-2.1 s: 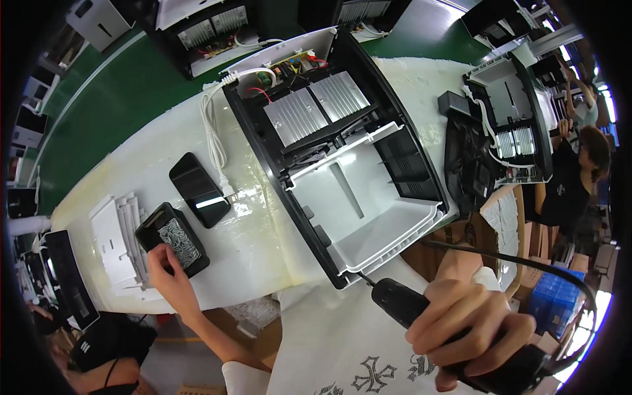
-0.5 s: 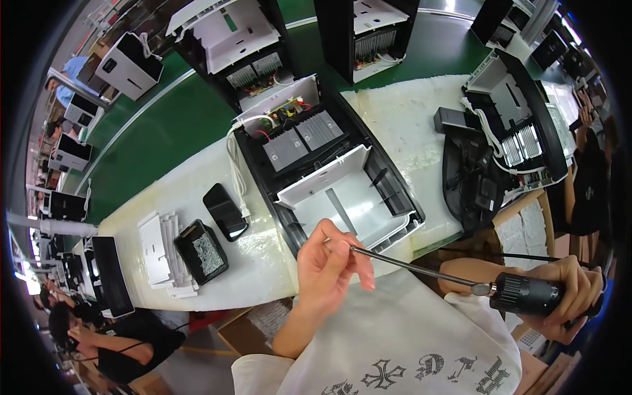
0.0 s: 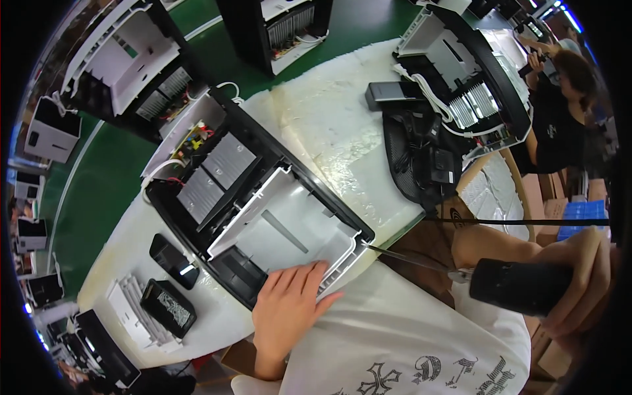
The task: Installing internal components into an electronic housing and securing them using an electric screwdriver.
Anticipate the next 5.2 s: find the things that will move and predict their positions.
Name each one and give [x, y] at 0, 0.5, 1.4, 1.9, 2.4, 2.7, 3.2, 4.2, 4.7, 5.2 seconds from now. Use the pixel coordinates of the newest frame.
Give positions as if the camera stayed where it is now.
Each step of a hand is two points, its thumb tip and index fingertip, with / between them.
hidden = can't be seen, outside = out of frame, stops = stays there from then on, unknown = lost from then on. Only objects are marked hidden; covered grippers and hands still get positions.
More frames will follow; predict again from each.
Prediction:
black electric screwdriver: [497, 313] [470, 327] [459, 320] [573, 321] [564, 309] [570, 310] [322, 167] [230, 226] stops
black and white appliance housing with cord: [252, 202] [255, 205] [256, 204] [208, 222] [54, 159] [57, 170] stops
black and white appliance housing with cord: [464, 84] [464, 84] [464, 84] [464, 84] [464, 84] [464, 84] [464, 84] [457, 88] [458, 82] [454, 54]
left hand: [332, 292]/[322, 263] [323, 292]/[321, 268] [326, 285]/[320, 265] [284, 306]/[277, 266] unknown

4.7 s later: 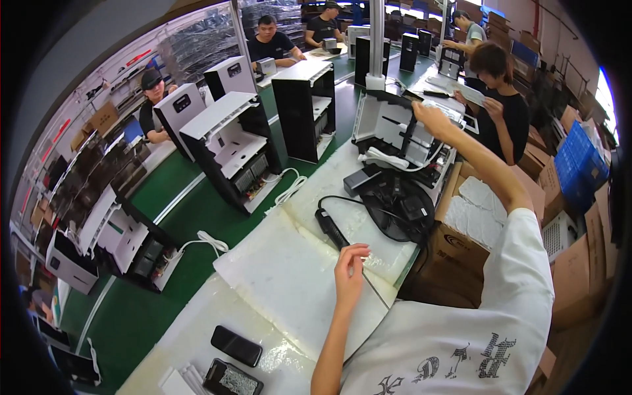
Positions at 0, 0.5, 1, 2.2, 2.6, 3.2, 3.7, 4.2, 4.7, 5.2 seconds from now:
black and white appliance housing with cord: [403, 136] [383, 128] [269, 309] [257, 318] [255, 314] [231, 341] [231, 341] [231, 341] [253, 324] [255, 324]
white plastic divider panel: hidden hidden hidden outside outside outside [158, 384] [171, 284] [216, 300] [225, 321]
left hand: [359, 254]/[368, 252] [386, 244]/[377, 221] [241, 360]/[228, 334] [333, 340]/[324, 338] [338, 339]/[331, 338] outside outside [182, 349]/[176, 343] [234, 348]/[196, 333] [238, 349]/[198, 330]
right hand: [428, 123]/[417, 104] [438, 85]/[419, 62] [313, 277]/[301, 262] [340, 321]/[338, 317] [345, 318]/[345, 314] [377, 304]/[383, 302] [284, 336]/[265, 321] [211, 314]/[187, 283] [243, 286]/[236, 277] [254, 293]/[246, 290]

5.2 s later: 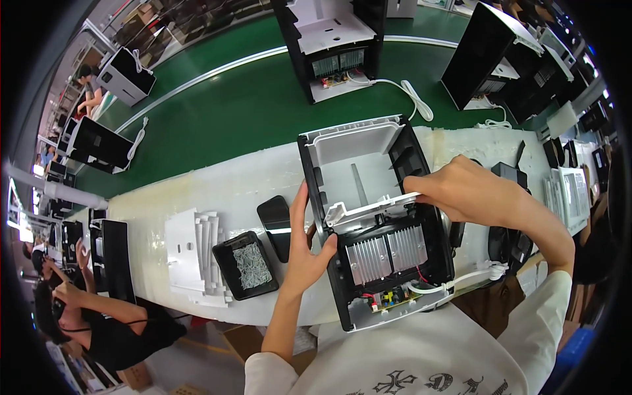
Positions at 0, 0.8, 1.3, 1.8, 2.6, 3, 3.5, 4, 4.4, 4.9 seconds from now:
black electric screwdriver: [457, 231] [457, 231] [574, 169] [555, 342] [536, 327] [531, 348] [529, 359] [541, 353] [508, 344] [504, 346]
left hand: [334, 237]/[306, 186] [245, 274]/[243, 269] [241, 266]/[240, 268] [243, 255]/[240, 250] [280, 278]/[281, 269] [358, 287]/[360, 279] [382, 303]/[385, 298] [240, 267]/[238, 263] [245, 269]/[245, 267] [234, 264]/[233, 263]
right hand: [427, 202]/[424, 193] [461, 174]/[465, 140] [540, 137]/[561, 125] unknown

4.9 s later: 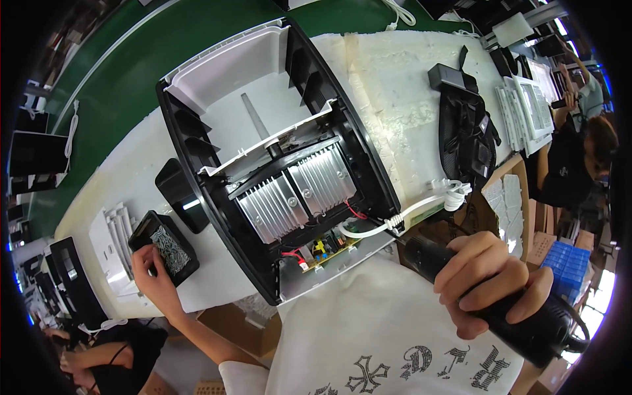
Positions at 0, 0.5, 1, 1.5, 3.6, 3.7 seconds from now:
black electric screwdriver: [489, 298] [529, 281] [535, 315] [533, 323] outside outside
left hand: [153, 251]/[152, 249] [161, 262]/[167, 265] [278, 323]/[281, 309] [291, 311]/[291, 309] [217, 263]/[240, 234] [202, 264]/[221, 236]
right hand: [454, 340]/[512, 307] [558, 324]/[587, 281] [561, 355]/[564, 338] [554, 362]/[561, 347] outside outside

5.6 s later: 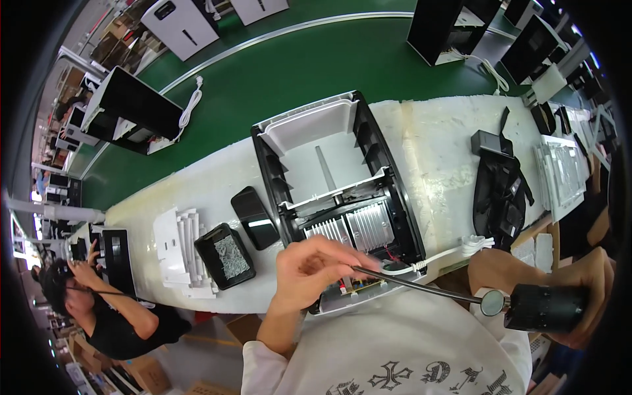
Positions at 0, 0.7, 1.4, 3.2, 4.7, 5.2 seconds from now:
black electric screwdriver: [551, 308] [465, 105] [439, 120] [523, 226] [519, 248] [401, 96]
black and white appliance housing with cord: [338, 197] [338, 196] [335, 198] [377, 203] stops
white plastic divider panel: [336, 193] [360, 186] [355, 189] [374, 186] stops
left hand: [347, 271]/[345, 254] [340, 211]/[337, 188] [337, 213]/[337, 190] [231, 261]/[229, 258] [314, 246]/[287, 192] [318, 214]/[315, 192]

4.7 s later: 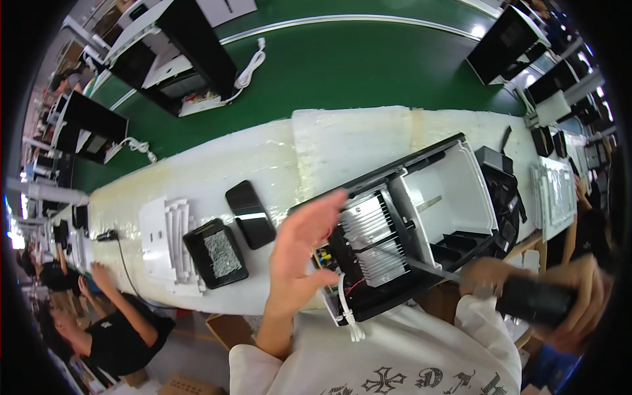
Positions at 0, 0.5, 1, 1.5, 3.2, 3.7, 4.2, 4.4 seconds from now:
black electric screwdriver: [541, 302] [508, 130] [488, 126] [473, 120] [558, 203] [547, 192] [532, 179] [527, 175]
black and white appliance housing with cord: [400, 227] [403, 229] [394, 228] [397, 224] [398, 214] [398, 214] [398, 214] [390, 216]
left hand: [345, 275]/[322, 203] [342, 232]/[345, 207] [338, 237]/[344, 215] [336, 236]/[345, 217] [395, 201]/[392, 189] [383, 207]/[393, 195] [370, 202]/[379, 170] [340, 193]/[339, 166]

